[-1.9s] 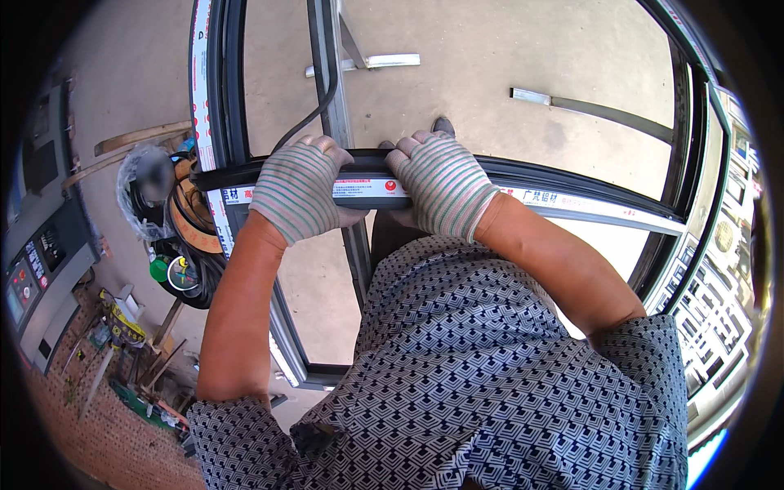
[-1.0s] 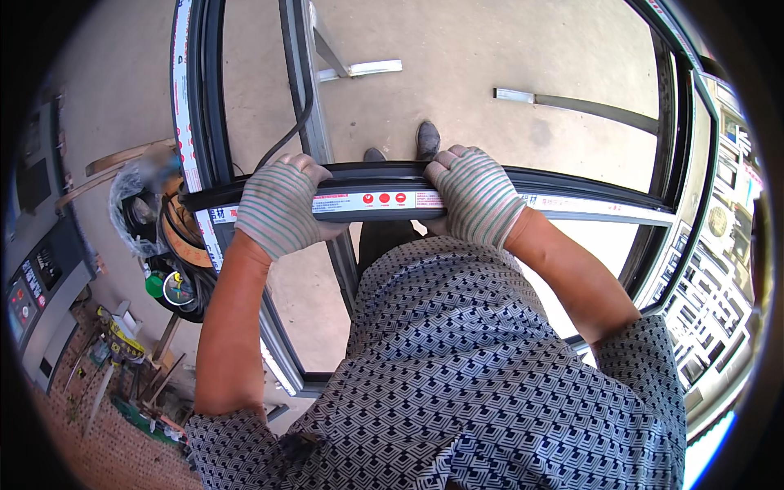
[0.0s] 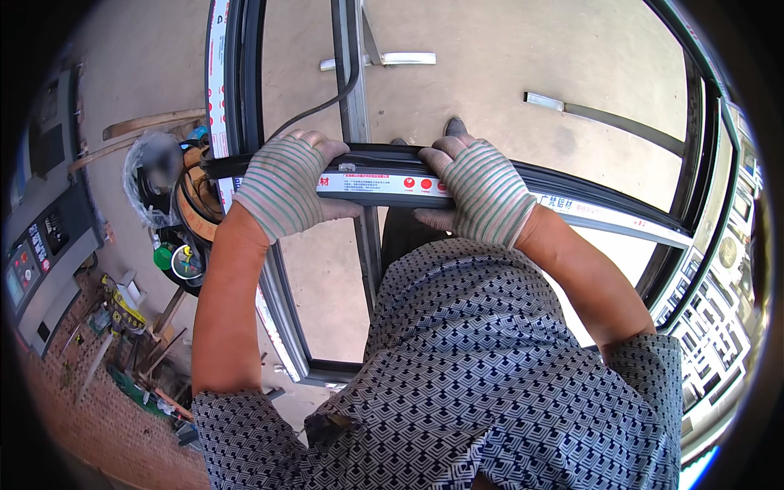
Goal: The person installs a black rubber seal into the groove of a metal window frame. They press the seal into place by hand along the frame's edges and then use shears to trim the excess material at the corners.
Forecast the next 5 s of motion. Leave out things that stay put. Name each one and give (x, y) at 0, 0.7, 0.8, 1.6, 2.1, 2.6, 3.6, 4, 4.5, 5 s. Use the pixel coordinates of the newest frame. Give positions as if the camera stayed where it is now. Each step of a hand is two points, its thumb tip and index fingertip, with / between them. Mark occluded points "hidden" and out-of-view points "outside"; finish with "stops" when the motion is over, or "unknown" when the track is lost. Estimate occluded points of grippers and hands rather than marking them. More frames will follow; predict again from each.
black-handled metal shears: hidden hidden hidden hidden hidden hidden hidden hidden (634, 379) (622, 366)
wide black rubber seal: (250, 164) (308, 166) (316, 166) (331, 172) (330, 172) (341, 169) (289, 149) (286, 146) (306, 109) (278, 111)
left hand: (346, 208)/(340, 150) (288, 167)/(288, 161) (292, 168)/(292, 162) (301, 175)/(302, 169) (303, 173)/(303, 168) (308, 175)/(309, 171) (367, 144)/(358, 141) (351, 132)/(340, 131) (269, 100)/(261, 99) (232, 97)/(219, 90)
right hand: (429, 211)/(433, 156) (389, 166)/(386, 162) (384, 166)/(381, 163) (365, 172)/(368, 174) (363, 167)/(364, 170) (366, 165)/(367, 170) (492, 170)/(490, 167) (474, 168)/(482, 162) (533, 179)/(538, 175) (614, 347)/(612, 353)

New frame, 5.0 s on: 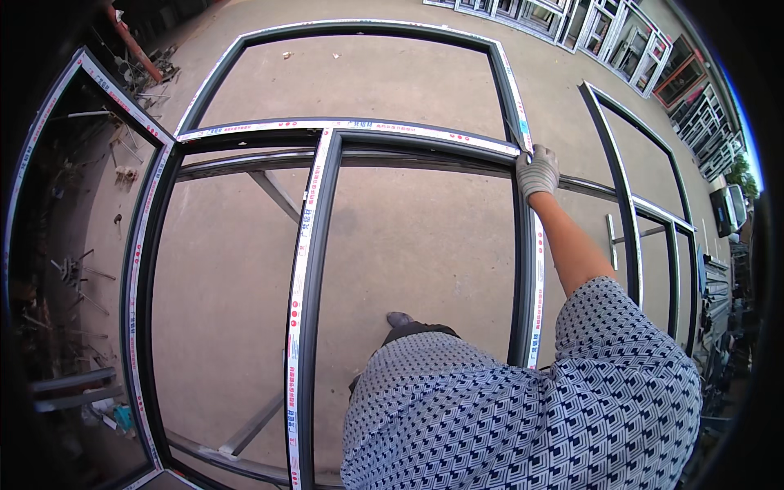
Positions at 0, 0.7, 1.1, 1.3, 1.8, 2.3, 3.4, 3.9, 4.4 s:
black-handled metal shears: (533, 154) (539, 137) (464, 134) (354, 216) outside outside outside outside outside
wide black rubber seal: (301, 485) outside outside outside (301, 487) (296, 486) (292, 486) stops
right hand: (521, 155)/(530, 150) (528, 133)/(543, 138) (467, 129)/(472, 121) (383, 186)/(387, 185) (322, 463)/(318, 460) (350, 489)/(359, 486) outside outside outside

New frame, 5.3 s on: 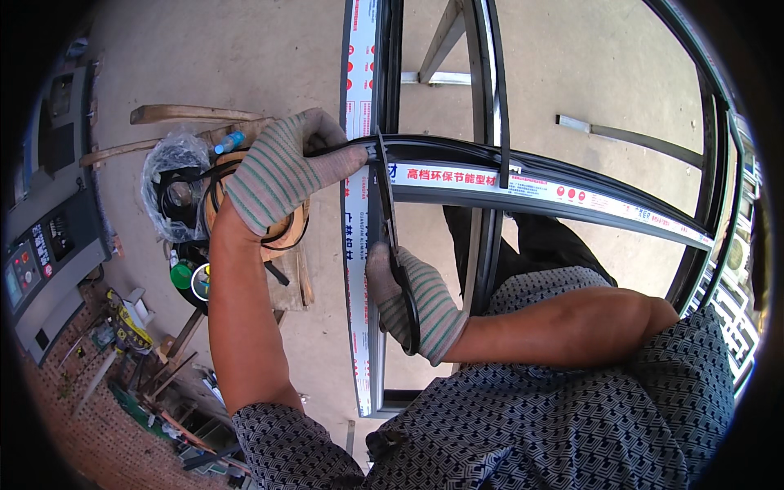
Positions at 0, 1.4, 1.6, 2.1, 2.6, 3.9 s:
black-handled metal shears: (392, 238) (506, 165) (530, 159) (597, 151) (452, 266) (305, 272)
thin black rubber strip: (505, 147) (505, 147) (505, 147) (505, 147) (505, 147) (505, 84)
long black rubber seal supply length: (314, 152) (93, 333) (180, 197) stops
left hand: (360, 158)/(342, 152) (60, 378)/(68, 383) (144, 309)/(150, 310) (251, 285)/(257, 278) (458, 252)/(459, 221) (279, 261)/(295, 246)
right hand: (392, 243)/(368, 250) (494, 211)/(504, 234) (505, 195)/(509, 215) (569, 175)/(577, 187) (490, 277)/(493, 242) (516, 117)/(511, 116)

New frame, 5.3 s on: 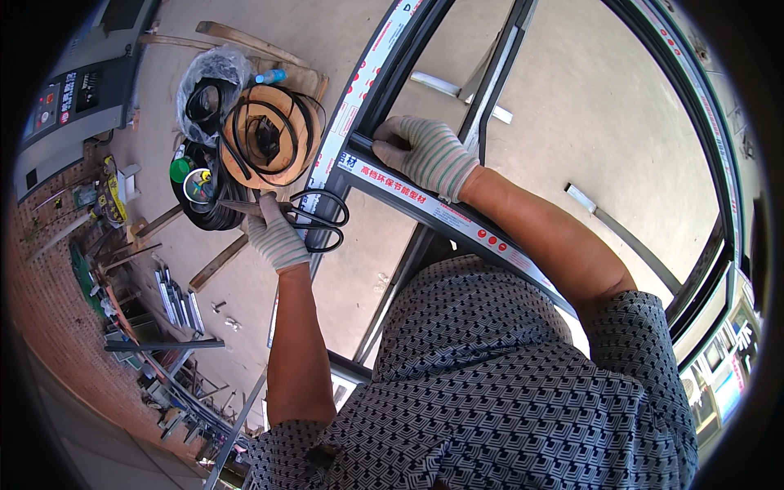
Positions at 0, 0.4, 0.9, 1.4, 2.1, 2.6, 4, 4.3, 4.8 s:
wide black rubber seal: (372, 146) (367, 149) (424, 135) (370, 135) (381, 130) (390, 137) (381, 152) stops
right hand: (380, 146)/(380, 140) (376, 156)/(378, 151) (420, 124)/(422, 122) (383, 152)/(381, 149) (386, 145)/(388, 126) (395, 144)/(382, 125) (394, 164)/(389, 152) (392, 164)/(389, 153) (390, 165)/(383, 157)

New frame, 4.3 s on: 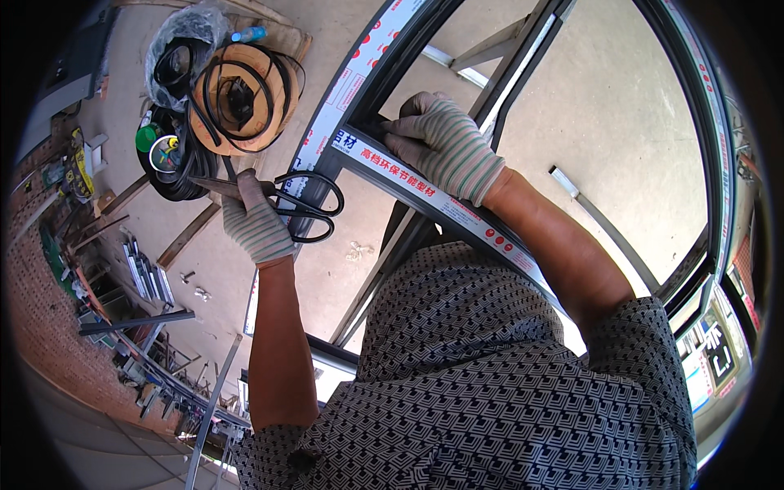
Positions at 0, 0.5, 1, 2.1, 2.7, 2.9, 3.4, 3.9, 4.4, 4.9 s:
right hand: (393, 141)/(388, 128) (391, 142)/(382, 132) (388, 141)/(378, 134) (363, 131)/(376, 130) (383, 137)/(387, 137) (383, 136)/(384, 137) (401, 146)/(396, 139) (407, 151)/(402, 147) (404, 151)/(389, 143) (404, 151)/(386, 140)

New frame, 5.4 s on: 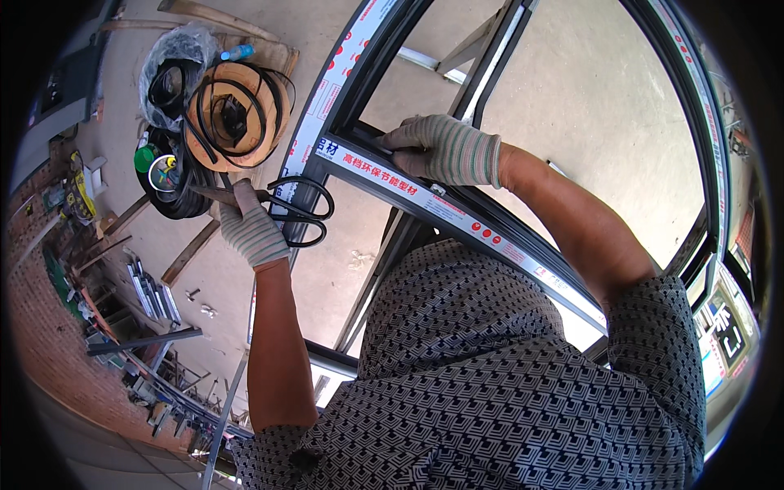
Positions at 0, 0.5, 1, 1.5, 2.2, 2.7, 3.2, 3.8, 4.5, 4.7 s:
right hand: (400, 157)/(377, 142) (398, 157)/(372, 143) (410, 164)/(385, 150) (407, 166)/(382, 156) (392, 159)/(373, 146) (387, 156)/(366, 138) (388, 158)/(366, 141) (431, 174)/(406, 158) (434, 182)/(404, 163) (436, 186)/(404, 161)

